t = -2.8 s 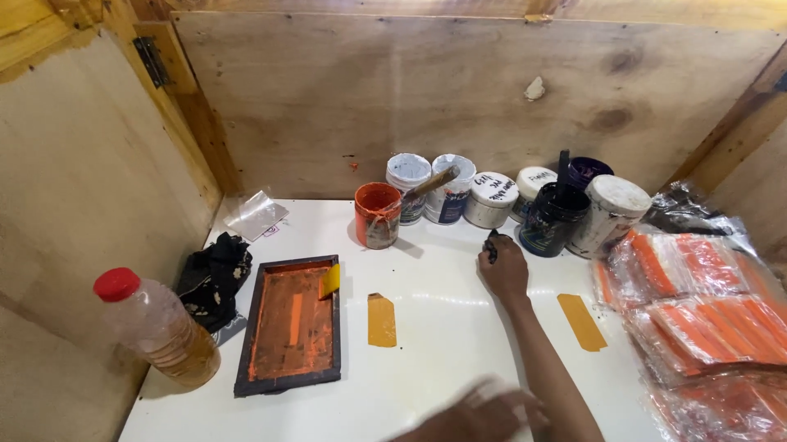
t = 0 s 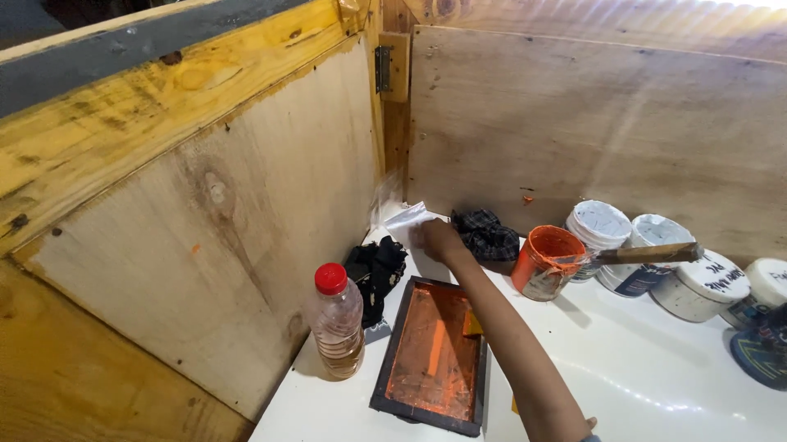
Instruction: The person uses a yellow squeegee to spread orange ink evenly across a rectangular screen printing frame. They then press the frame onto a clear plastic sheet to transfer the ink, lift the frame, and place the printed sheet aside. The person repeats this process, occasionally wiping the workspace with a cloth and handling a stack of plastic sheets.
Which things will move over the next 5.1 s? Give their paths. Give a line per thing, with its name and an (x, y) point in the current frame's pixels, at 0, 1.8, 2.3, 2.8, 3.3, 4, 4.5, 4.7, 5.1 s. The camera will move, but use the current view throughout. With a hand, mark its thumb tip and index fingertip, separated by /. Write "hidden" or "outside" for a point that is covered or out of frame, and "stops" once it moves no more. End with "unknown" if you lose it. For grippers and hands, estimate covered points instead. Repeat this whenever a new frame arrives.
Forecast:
stack of clear plastic sheets: (407, 221) (420, 227) (420, 223) (420, 214) (430, 214) (428, 223) (408, 211) (412, 219) (425, 233)
single clear plastic sheet: hidden hidden hidden hidden hidden (478, 184) (534, 159) (603, 162) (653, 210)
right hand: (418, 240)/(414, 232) (429, 179)/(430, 179) (430, 159)/(430, 157) (442, 136)/(446, 136) (450, 134)/(457, 132) (469, 211)/(465, 204) (609, 151)/(619, 157) (696, 139)/(723, 145) (756, 173)/(767, 193)

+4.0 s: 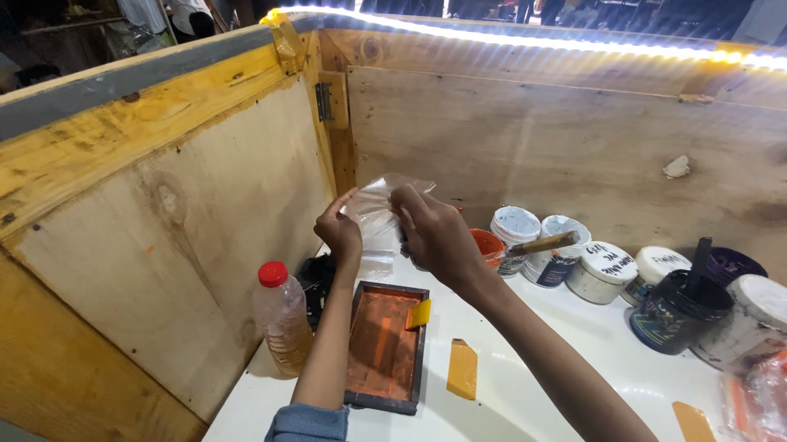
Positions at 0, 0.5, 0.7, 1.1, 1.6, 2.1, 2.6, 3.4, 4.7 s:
stack of clear plastic sheets: (374, 231) (362, 225) (367, 232) (378, 244) (363, 245) stops
single clear plastic sheet: (400, 192) (414, 167) (453, 167) (494, 198) (587, 246) (564, 395) (570, 403) (570, 398) (582, 412)
left hand: (342, 213)/(354, 190) (339, 211)/(333, 203) (337, 225)/(318, 192) (364, 218)/(360, 196) (492, 296)/(505, 282) (517, 375)/(526, 370) (518, 379)/(520, 387) (489, 373)/(494, 363) (532, 407)/(527, 367)
right hand: (398, 214)/(393, 209) (469, 161)/(471, 164) (512, 150)/(523, 154) (546, 171)/(557, 183) (640, 203)/(644, 212) (629, 348)/(602, 351) (625, 410)/(617, 373) (651, 396)/(651, 370) (558, 400)/(555, 365)

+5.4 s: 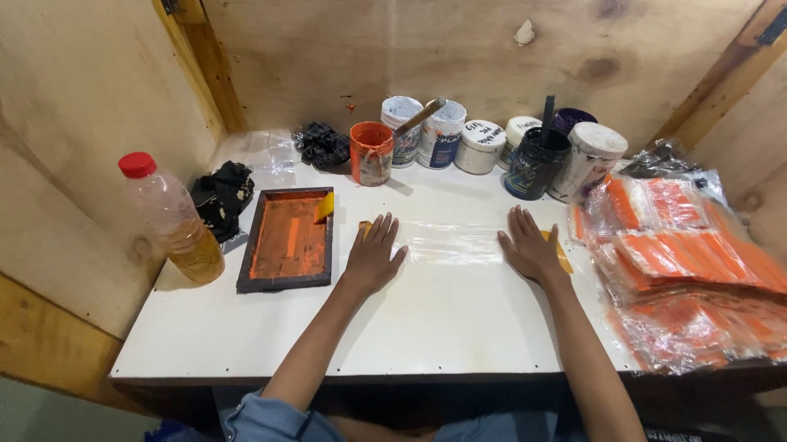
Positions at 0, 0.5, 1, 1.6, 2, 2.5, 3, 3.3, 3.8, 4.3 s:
rectangular screen printing frame: (290, 238) (290, 238) (290, 238) (348, 238) (388, 243) stops
yellow squeegee: (325, 206) (325, 206) (325, 206) (325, 206) (325, 206) (325, 206) (325, 206) (325, 206) (417, 219) (417, 214)
left hand: (406, 246)/(397, 223) (379, 236)/(349, 201) (305, 285)/(232, 227) (345, 299)/(298, 243) (364, 295)/(347, 237) (371, 292)/(350, 235) (371, 293)/(351, 237) (371, 275)/(341, 225) (348, 205)/(360, 183) (354, 218)/(357, 189)
right hand: (495, 231)/(507, 212) (507, 218)/(517, 196) (340, 276)/(341, 233) (383, 279)/(382, 244) (426, 282)/(430, 246) (429, 280)/(435, 246) (429, 279)/(431, 247) (433, 268)/(435, 235) (416, 202)/(427, 185) (412, 214)/(417, 195)

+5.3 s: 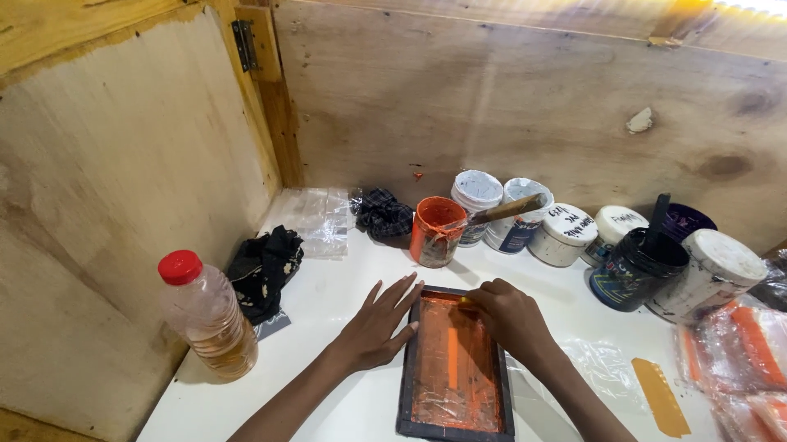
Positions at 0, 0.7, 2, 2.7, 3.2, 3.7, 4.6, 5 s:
yellow squeegee: (466, 303) (463, 311) (450, 401) (456, 297) (451, 300) (448, 307) (444, 330) (443, 363)
right hand: (472, 309)/(466, 300) (475, 318)/(464, 317) (458, 418)/(455, 402) (465, 304)/(459, 290) (456, 306)/(451, 295) (461, 315)/(450, 303) (468, 343)/(446, 327) (460, 377)/(449, 360)

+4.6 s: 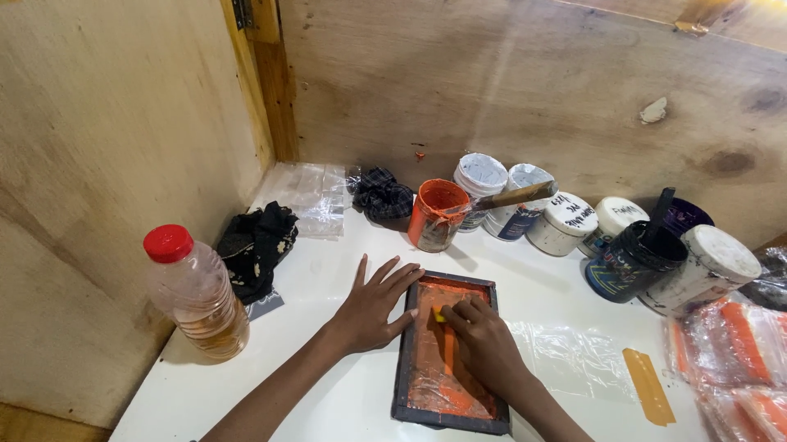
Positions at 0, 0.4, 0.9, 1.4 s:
yellow squeegee: (440, 316) (439, 349) (440, 390) (484, 291)
right hand: (463, 329)/(442, 312) (455, 362)/(444, 346) (456, 403)/(442, 381) (478, 292)/(485, 298)

